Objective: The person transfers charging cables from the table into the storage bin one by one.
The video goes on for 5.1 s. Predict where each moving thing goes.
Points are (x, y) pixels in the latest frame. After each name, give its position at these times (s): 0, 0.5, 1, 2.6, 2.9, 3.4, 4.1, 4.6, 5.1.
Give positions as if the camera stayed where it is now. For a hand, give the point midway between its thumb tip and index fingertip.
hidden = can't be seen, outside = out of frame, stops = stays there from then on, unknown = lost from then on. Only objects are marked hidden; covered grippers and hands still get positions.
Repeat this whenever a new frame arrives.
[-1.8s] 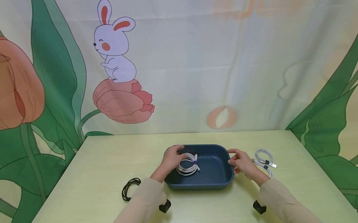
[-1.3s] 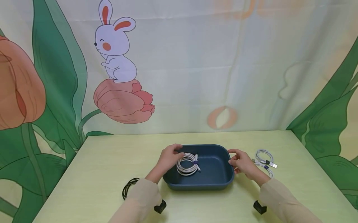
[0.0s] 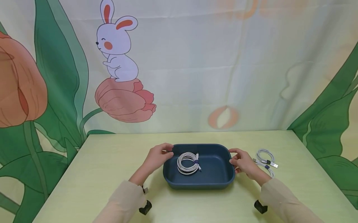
left hand: (170, 145) (166, 147) (161, 149) (150, 157) (147, 159) (143, 160) (138, 163) (136, 165) (134, 167)

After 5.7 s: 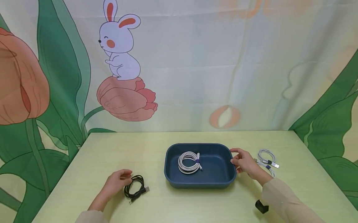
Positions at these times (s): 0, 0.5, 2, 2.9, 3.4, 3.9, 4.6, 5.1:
coiled black charging cable: (135, 187) (135, 187) (134, 187) (133, 187) (133, 187) (135, 185) (139, 180) (142, 176)
left hand: (133, 169) (133, 170) (135, 172) (134, 171) (134, 171) (136, 168) (139, 164) (142, 160)

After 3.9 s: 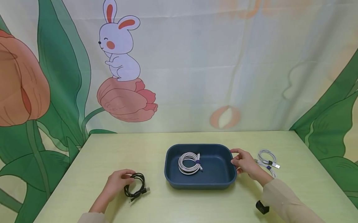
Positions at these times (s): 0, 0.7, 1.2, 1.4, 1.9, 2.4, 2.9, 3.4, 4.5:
coiled black charging cable: (135, 186) (140, 181) (143, 177) (145, 177) (150, 172) (156, 169) (164, 168) (171, 165) (185, 165)
left hand: (136, 169) (139, 164) (142, 161) (143, 161) (148, 157) (153, 154) (160, 152) (165, 151) (176, 152)

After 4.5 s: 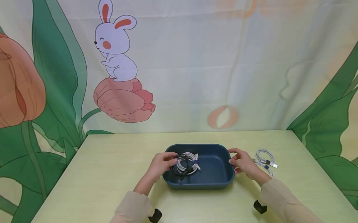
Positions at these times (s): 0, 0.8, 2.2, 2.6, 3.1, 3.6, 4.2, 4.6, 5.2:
coiled black charging cable: (182, 165) (188, 164) (197, 163) (199, 163) (201, 164) (204, 163) (206, 163) (208, 162) (210, 163)
left hand: (174, 152) (178, 151) (187, 150) (189, 151) (191, 152) (193, 152) (195, 151) (197, 151) (199, 151)

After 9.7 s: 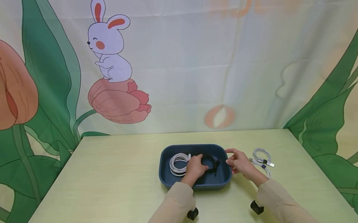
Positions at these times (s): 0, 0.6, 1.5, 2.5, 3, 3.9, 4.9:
left hand: (199, 155) (198, 157) (198, 158) (198, 158) (198, 158) (194, 155) (187, 152)

